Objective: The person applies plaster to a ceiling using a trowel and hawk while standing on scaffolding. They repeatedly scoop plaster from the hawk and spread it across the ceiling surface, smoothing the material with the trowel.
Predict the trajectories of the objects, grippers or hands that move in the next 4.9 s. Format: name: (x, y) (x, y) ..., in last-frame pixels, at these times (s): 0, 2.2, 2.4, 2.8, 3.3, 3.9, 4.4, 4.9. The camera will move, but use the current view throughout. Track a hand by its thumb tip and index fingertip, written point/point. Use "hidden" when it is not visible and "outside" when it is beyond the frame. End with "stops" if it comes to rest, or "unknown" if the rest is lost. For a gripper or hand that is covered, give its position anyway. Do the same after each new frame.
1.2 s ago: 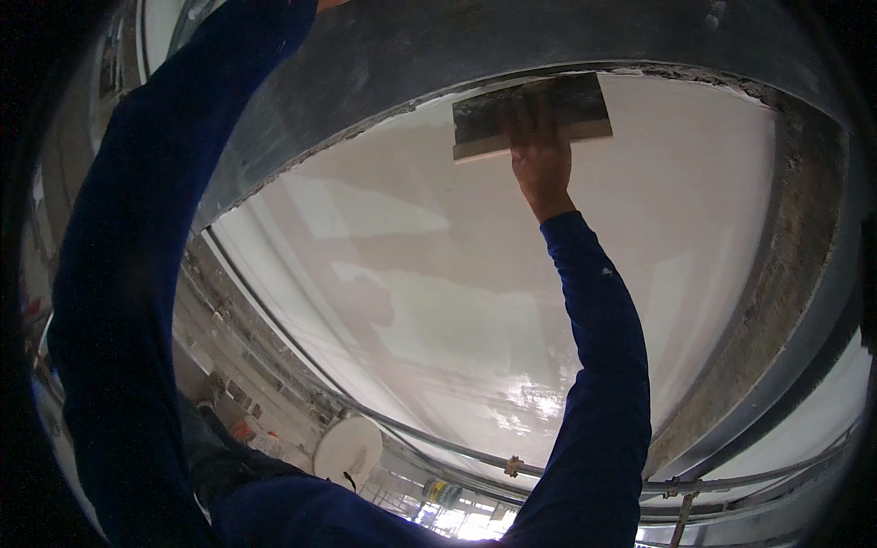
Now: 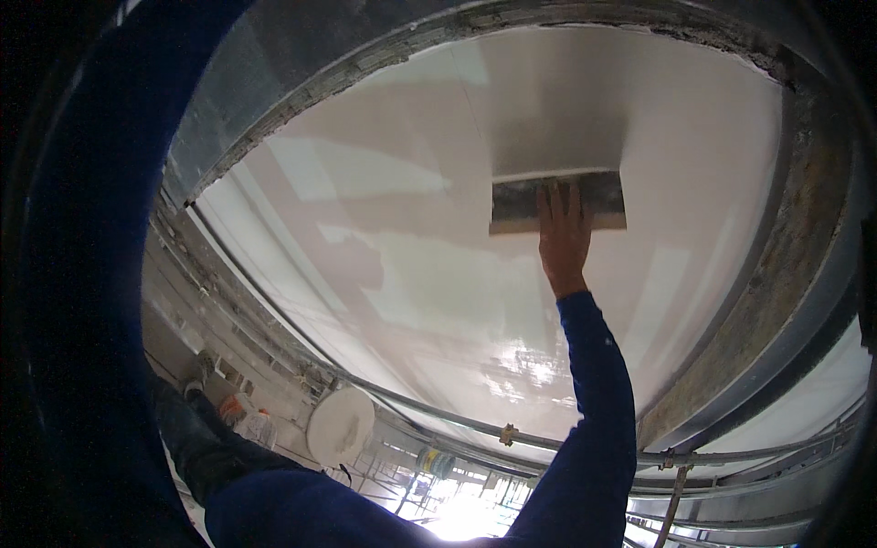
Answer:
wide rectangular plastering blade with wooden grip: (556, 201) (517, 311) (461, 375) (328, 360) (329, 354) (353, 337) (346, 270) (400, 217)
right hand: (554, 217)/(543, 184) (513, 325)/(505, 299) (462, 394)/(462, 366) (315, 368)/(324, 359) (327, 368)/(333, 357) (346, 352)/(348, 346) (341, 281)/(340, 271) (416, 226)/(411, 211)

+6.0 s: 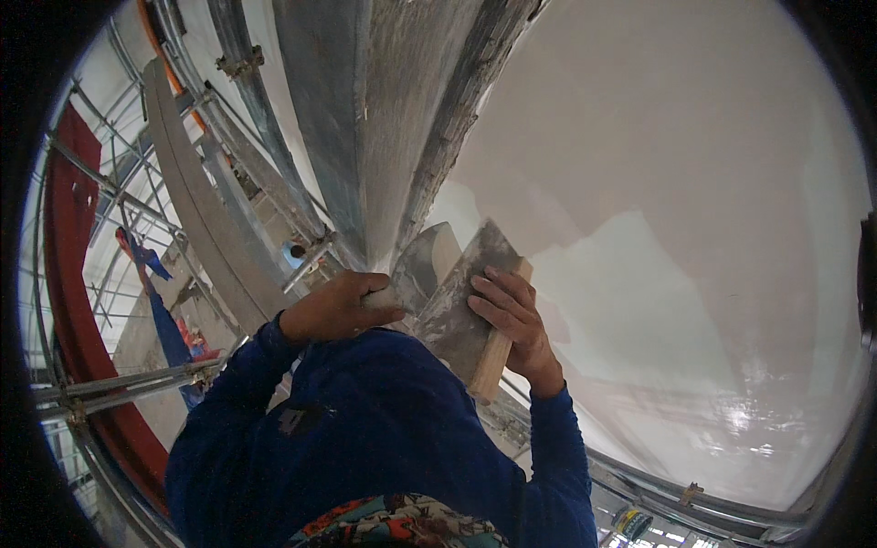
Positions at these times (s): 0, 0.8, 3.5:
wide rectangular plastering blade with wooden grip: (473, 310) (496, 274) (481, 249)
putty knife with rounded metal blade: (415, 274) (506, 226) (295, 61)
left hand: (400, 315)/(384, 302) (457, 233)/(492, 208) (324, 70)/(312, 33)
right hand: (474, 334)/(470, 301) (527, 294)/(505, 271) (459, 258)/(479, 255)

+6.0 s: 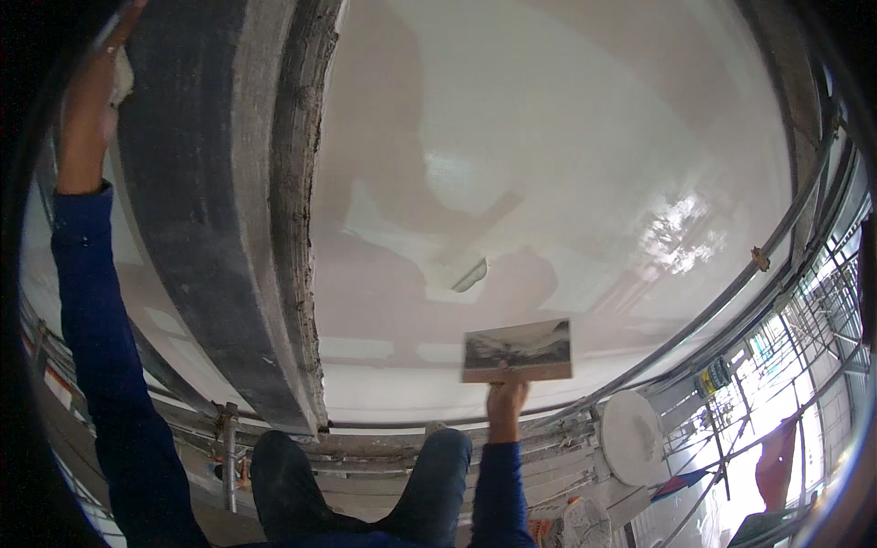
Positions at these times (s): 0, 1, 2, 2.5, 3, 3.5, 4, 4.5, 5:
wide rectangular plastering blade with wooden grip: (517, 351) (466, 338) (502, 286) (388, 54) (391, 30) (501, 67) (603, 128) (634, 231) (376, 137)
putty knife with rounded metal blade: (112, 58) (383, 325) (259, 285) (235, 248) (230, 260) (215, 265) (162, 277) (124, 298) (190, 279)
right hand: (506, 363)/(513, 355) (449, 342)/(454, 331) (504, 308)/(504, 301) (385, 56)/(400, 51) (391, 36)/(404, 31) (500, 67)/(511, 66) (609, 131)/(607, 130) (639, 234)/(641, 231) (370, 149)/(386, 138)

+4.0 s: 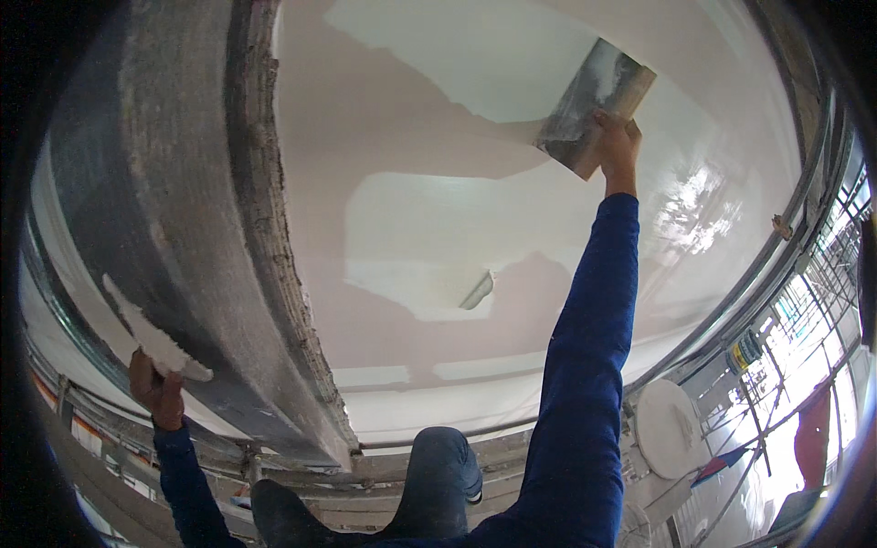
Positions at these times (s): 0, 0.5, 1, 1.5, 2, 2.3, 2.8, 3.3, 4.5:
wide rectangular plastering blade with wooden grip: (596, 108) (647, 217) (341, 161) (326, 147) (417, 147) (495, 159) (598, 208) (480, 251) (466, 217)
putty knife with rounded metal blade: (155, 337) (125, 360) (178, 339) (188, 338) (162, 342) (135, 342) (108, 348) (118, 352) (110, 353)
left hand: (175, 367)/(154, 347) (135, 370)/(138, 355) (187, 371)/(166, 338) (194, 376)/(163, 338) (180, 371)/(161, 339) (159, 372)/(149, 341) (116, 365)/(122, 339) (132, 373)/(138, 344) (127, 380)/(132, 340)
right hand: (602, 110)/(601, 109) (653, 220)/(655, 216) (337, 176)/(353, 160) (324, 157)/(343, 144) (415, 155)/(431, 147) (492, 168)/(507, 161) (601, 216)/(604, 218) (478, 275)/(480, 270) (463, 231)/(478, 219)

